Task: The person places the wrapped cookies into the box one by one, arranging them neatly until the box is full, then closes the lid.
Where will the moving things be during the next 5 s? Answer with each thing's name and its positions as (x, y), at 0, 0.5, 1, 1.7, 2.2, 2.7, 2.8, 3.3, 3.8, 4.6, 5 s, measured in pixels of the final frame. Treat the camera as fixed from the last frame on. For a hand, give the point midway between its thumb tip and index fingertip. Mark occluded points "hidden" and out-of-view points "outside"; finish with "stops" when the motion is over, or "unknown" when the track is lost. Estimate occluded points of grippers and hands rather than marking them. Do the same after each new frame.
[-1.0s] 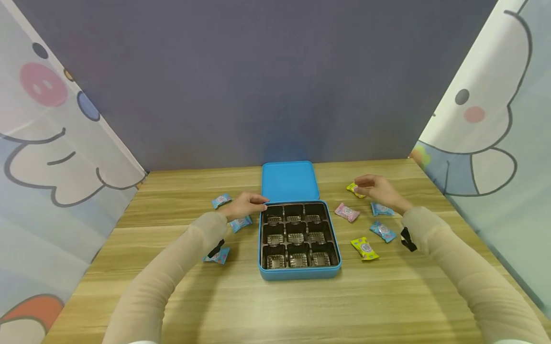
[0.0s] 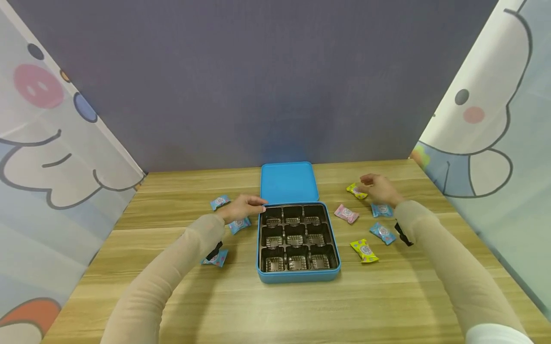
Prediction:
yellow wrapped cookie: (356, 191) (356, 191) (353, 189) (354, 189) (356, 190) (357, 189) (357, 188) (356, 180) (352, 180) (335, 184) (330, 184)
right hand: (361, 184) (357, 187) (356, 189) (358, 191) (359, 191) (359, 190) (359, 189) (359, 181) (353, 180) (335, 185) (329, 186)

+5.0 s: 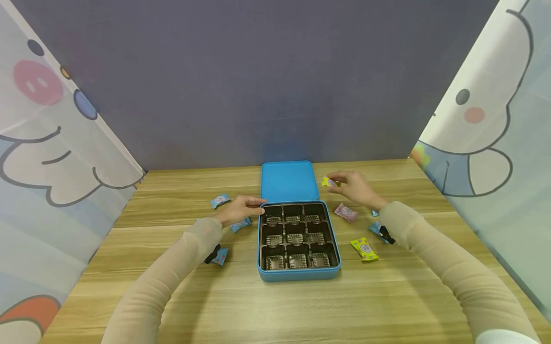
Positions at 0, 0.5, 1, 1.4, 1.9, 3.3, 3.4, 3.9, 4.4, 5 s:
yellow wrapped cookie: (330, 183) (320, 185) (314, 188) (311, 189) (308, 190) (294, 196) (293, 197) (289, 198) (283, 203) (276, 207)
right hand: (329, 184) (319, 188) (311, 189) (309, 190) (305, 191) (291, 198) (290, 199) (284, 200) (278, 205) (272, 209)

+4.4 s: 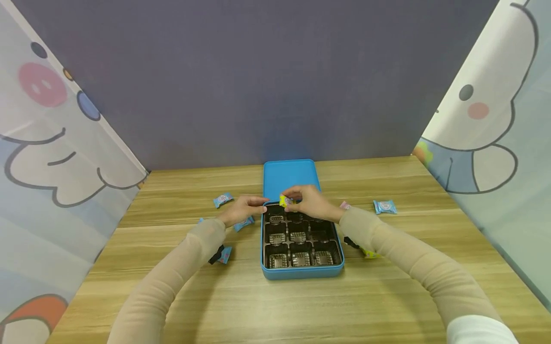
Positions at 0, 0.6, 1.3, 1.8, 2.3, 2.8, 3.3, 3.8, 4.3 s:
yellow wrapped cookie: (286, 202) (279, 205) (276, 209) (273, 210) (272, 212) (274, 218) stops
right hand: (281, 204) (275, 208) (271, 212) (269, 213) (269, 215) (271, 213) (276, 213) (279, 211) (290, 207)

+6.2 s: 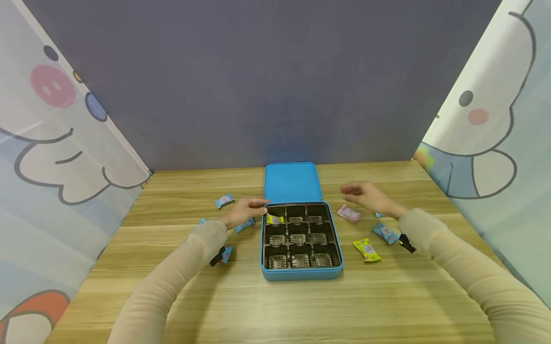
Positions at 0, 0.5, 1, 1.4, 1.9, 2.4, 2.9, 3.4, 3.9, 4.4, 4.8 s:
blue wrapped cookie: (380, 214) (380, 214) (380, 214) (380, 214) (380, 214) (381, 210) (382, 210) (384, 208) (384, 208) (382, 205) (373, 205)
right hand: (344, 194) (354, 192) (366, 196) (372, 199) (380, 202) (381, 210) (383, 213) (384, 212) (385, 212) (382, 210) (373, 209)

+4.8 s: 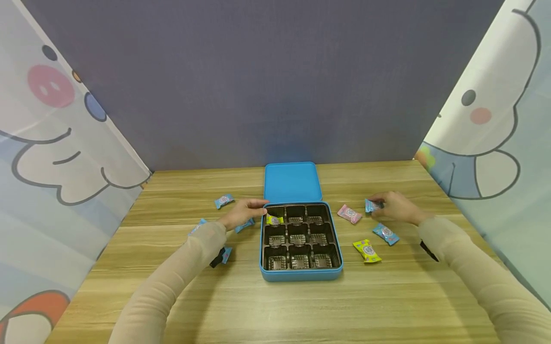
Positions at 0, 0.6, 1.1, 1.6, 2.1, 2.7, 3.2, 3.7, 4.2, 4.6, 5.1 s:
blue wrapped cookie: (373, 206) (362, 202) (357, 199) (350, 197) (346, 196) (335, 192) (324, 195) (318, 196) (312, 197) (306, 201) (298, 202)
right hand: (374, 209) (362, 205) (357, 202) (350, 200) (347, 198) (334, 193) (323, 197) (317, 198) (309, 199) (303, 202) (295, 205)

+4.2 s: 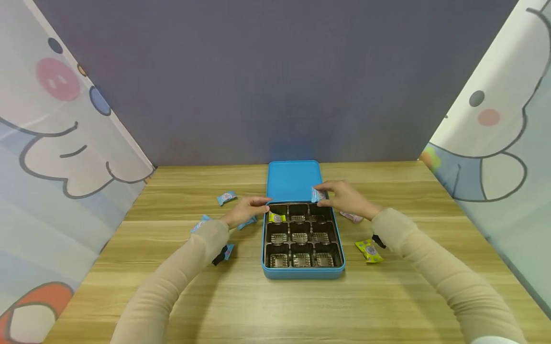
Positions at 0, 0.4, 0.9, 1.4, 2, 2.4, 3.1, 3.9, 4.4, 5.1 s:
blue wrapped cookie: (319, 196) (313, 199) (305, 200) (299, 202) (297, 207) (297, 210) (297, 210) (295, 216) stops
right hand: (316, 198) (309, 200) (302, 203) (295, 205) (293, 210) (294, 212) (294, 213) (299, 206) (312, 200) (329, 199)

